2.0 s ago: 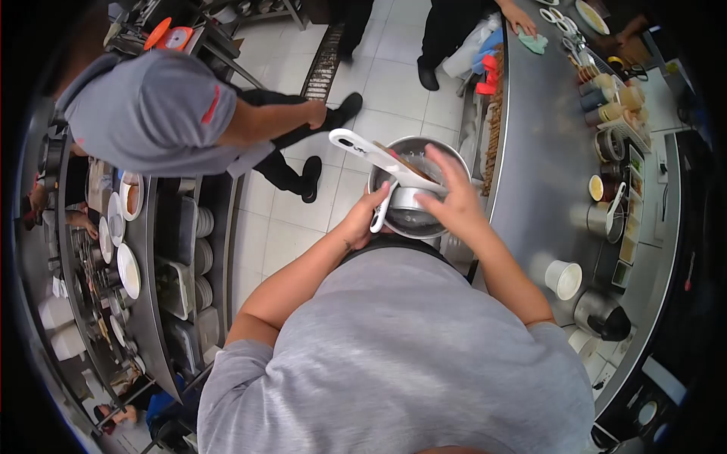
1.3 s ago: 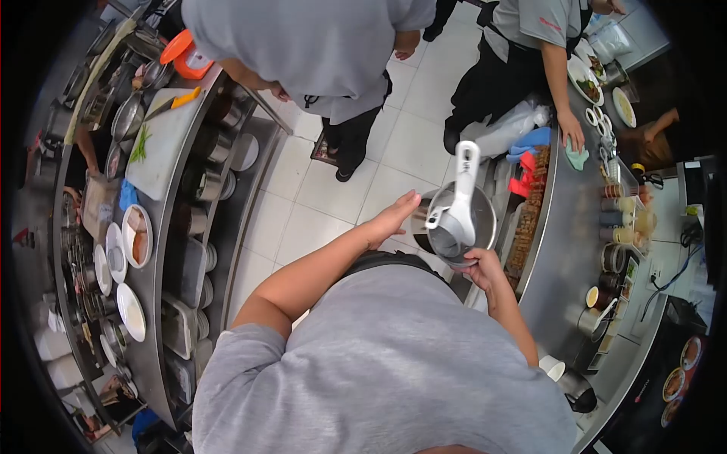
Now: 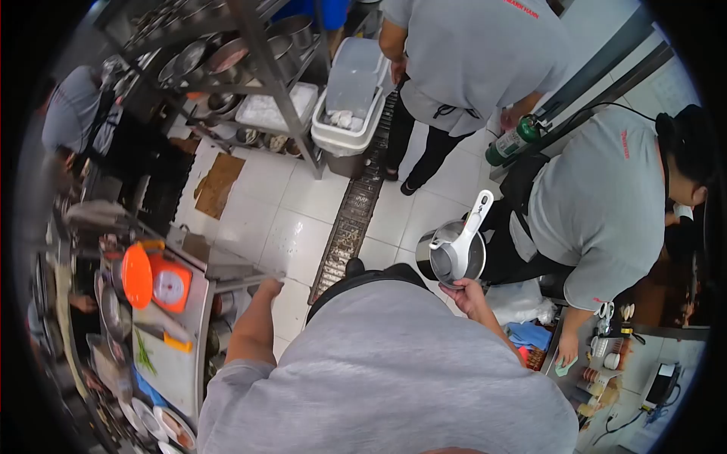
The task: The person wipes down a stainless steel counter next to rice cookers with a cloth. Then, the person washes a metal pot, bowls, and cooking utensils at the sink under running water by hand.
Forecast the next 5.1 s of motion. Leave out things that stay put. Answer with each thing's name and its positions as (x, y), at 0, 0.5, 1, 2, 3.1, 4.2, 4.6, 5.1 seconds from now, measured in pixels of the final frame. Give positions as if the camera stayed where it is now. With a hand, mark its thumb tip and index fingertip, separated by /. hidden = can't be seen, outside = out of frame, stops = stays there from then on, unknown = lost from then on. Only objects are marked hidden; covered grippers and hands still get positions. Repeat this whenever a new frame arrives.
stainless steel pot: (451, 253) (465, 163) (477, 104) (513, 53) (518, 33) (514, 34) (520, 36) (512, 46)
bunch of white rice paddles and a wooden utensil: (468, 233) (479, 146) (489, 93) (522, 49) (524, 31) (520, 34) (526, 36) (517, 45)
small round metal pan with white handle: (445, 257) (462, 150) (475, 83) (513, 36) (518, 20) (513, 21) (518, 22) (511, 32)
left hand: (285, 288)/(277, 284) (334, 150)/(333, 145) (379, 94)/(375, 97) (409, 43)/(405, 45) (450, 20)/(449, 23) (454, 17)/(452, 18) (469, 7)/(467, 8) (440, 12)/(437, 13)
right hand: (457, 283)/(449, 276) (470, 182)/(462, 179) (481, 111)/(475, 115) (514, 54)/(510, 57) (521, 33)/(517, 36) (516, 33)/(513, 36) (521, 35)/(518, 37) (513, 44)/(510, 48)

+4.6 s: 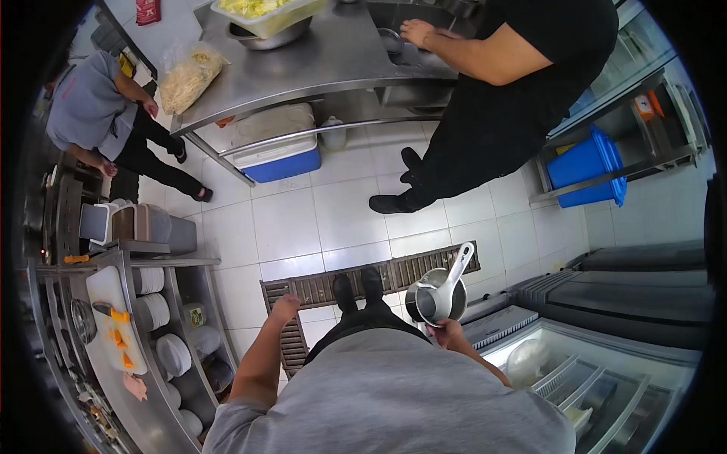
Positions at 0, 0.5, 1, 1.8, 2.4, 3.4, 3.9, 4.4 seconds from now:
stainless steel pot: (436, 299) (421, 297) (457, 286) (505, 203) (434, 54) (353, 36) stops
bunch of white rice paddles and a wooden utensil: (452, 279) (433, 282) (475, 266) (521, 190) (450, 37) outside outside (397, 5)
small round metal pan with white handle: (429, 304) (414, 301) (452, 293) (515, 202) (435, 45) hidden hidden (377, 8)
left hand: (300, 301)/(298, 304) (265, 341)/(263, 346) (309, 296)/(308, 296) (437, 214)/(429, 209) (364, 111)/(361, 117) outside (417, 2)/(421, 0) outside/(408, 4)
right hand: (439, 323)/(433, 320) (424, 319)/(419, 316) (462, 312)/(454, 311) (511, 228)/(503, 227) (452, 67)/(448, 69) (404, 11)/(400, 8) outside (398, 7)/(395, 7)

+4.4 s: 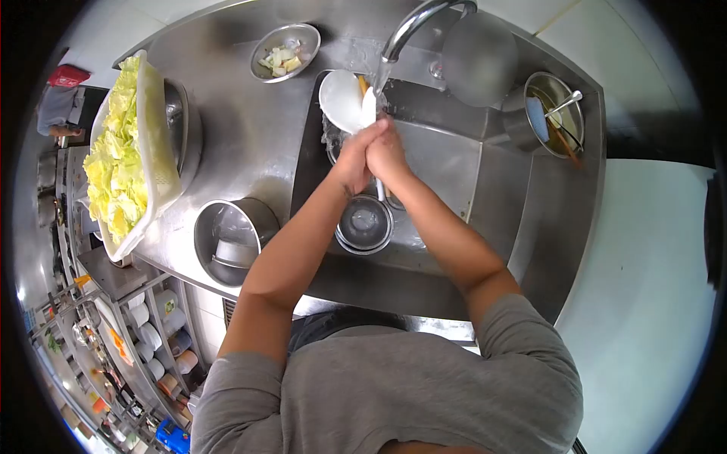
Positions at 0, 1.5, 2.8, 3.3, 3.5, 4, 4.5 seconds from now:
stainless steel pot: (235, 239) (235, 239) (235, 239) (235, 239) (238, 234) (395, 188) (370, 118)
bunch of white rice paddles and a wooden utensil: (359, 127) (327, 131) (332, 122) (373, 108) (361, 103) (306, 105) (227, 184)
small round metal pan with white handle: (234, 254) (357, 125) (370, 112) (377, 104) (380, 100) (327, 127) (247, 171)
left hand: (383, 124)/(391, 126) (355, 130)/(351, 132) (353, 124)/(352, 122) (382, 115)/(377, 101) (368, 113)/(367, 91) (304, 110)/(305, 93) (242, 175)/(239, 178)
right hand: (362, 132)/(368, 113) (389, 108)/(405, 94) (361, 118)/(349, 109) (256, 288)/(237, 269) (263, 268)/(257, 261) (429, 188)/(424, 189) (353, 147)/(358, 145)

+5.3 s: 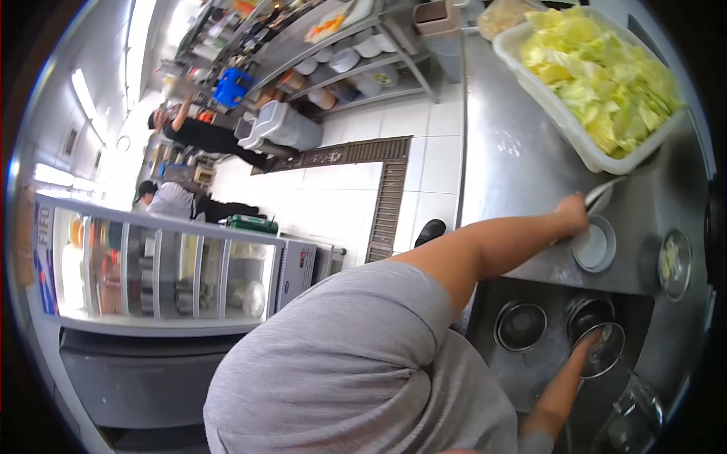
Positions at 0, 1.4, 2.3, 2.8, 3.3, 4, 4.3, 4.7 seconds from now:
stainless steel pot: (598, 347) (594, 329) (590, 361) (571, 359) (606, 342) (595, 364) (603, 331) (594, 343)
right hand: (604, 318)/(599, 319) (596, 319)/(597, 318) (615, 355)/(611, 346) (581, 357)/(578, 354) (584, 338)/(586, 338) (583, 351)/(584, 353) (591, 329)/(593, 331) (595, 337)/(599, 338)

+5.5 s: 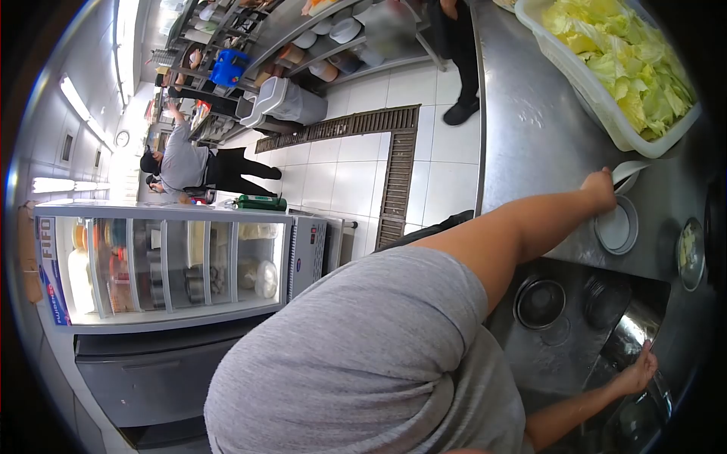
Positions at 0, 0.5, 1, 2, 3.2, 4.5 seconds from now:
stainless steel pot: (632, 335) (516, 426) (148, 312) (214, 274) (209, 272) (146, 365)
bunch of white rice paddles and a wooden utensil: (613, 183) (575, 228) (326, 214) (315, 319) (317, 332) hidden
small round metal pan with white handle: (617, 225) (601, 258) (344, 228) (316, 303) (318, 318) hidden
left hand: (607, 198)/(603, 177) (584, 238)/(587, 233) (330, 223)/(339, 209) (315, 312)/(317, 311) (319, 327)/(319, 326) (315, 250)/(319, 248)
right hand: (650, 346)/(649, 348) (573, 354)/(565, 349) (510, 301)/(512, 315) (423, 254)/(432, 247) (403, 243)/(411, 238) (437, 289)/(454, 284)

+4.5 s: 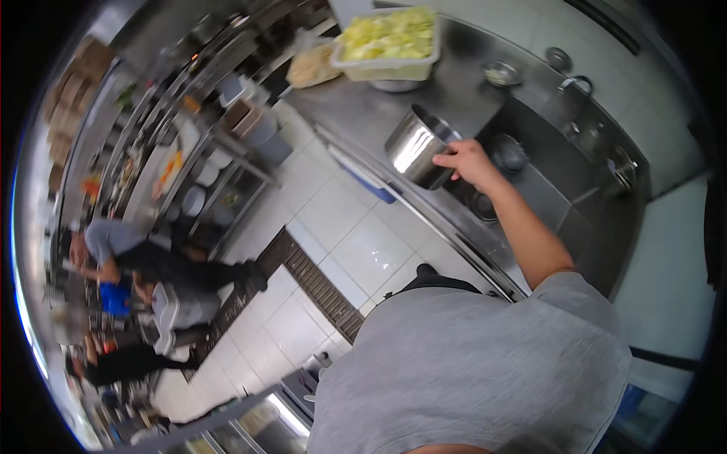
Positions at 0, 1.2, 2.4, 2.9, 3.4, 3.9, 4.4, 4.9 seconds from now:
stainless steel pot: (423, 146) (537, 36) (464, 107) (464, 107) (464, 107) hidden hidden hidden
bunch of white rice paddles and a wooden utensil: hidden (305, 307) (336, 337) (230, 428) outside (139, 400) (196, 399) (365, 395)
small round metal pan with white handle: hidden (312, 292) (332, 317) (228, 405) (263, 434) (154, 374) (201, 371) (369, 375)
left hand: (325, 367)/(327, 364) (315, 305)/(322, 306) (337, 330)/(337, 330) (234, 418)/(220, 419) (267, 445)/(252, 444) (146, 403)/(136, 401) (205, 389)/(193, 382) (364, 393)/(359, 395)
right hand: (436, 159)/(438, 158) (528, 100)/(531, 97) (457, 169)/(451, 152) (152, 351)/(118, 316) (240, 340)/(211, 320) (135, 352)/(93, 308) (199, 329)/(189, 309) (374, 251)/(372, 245)

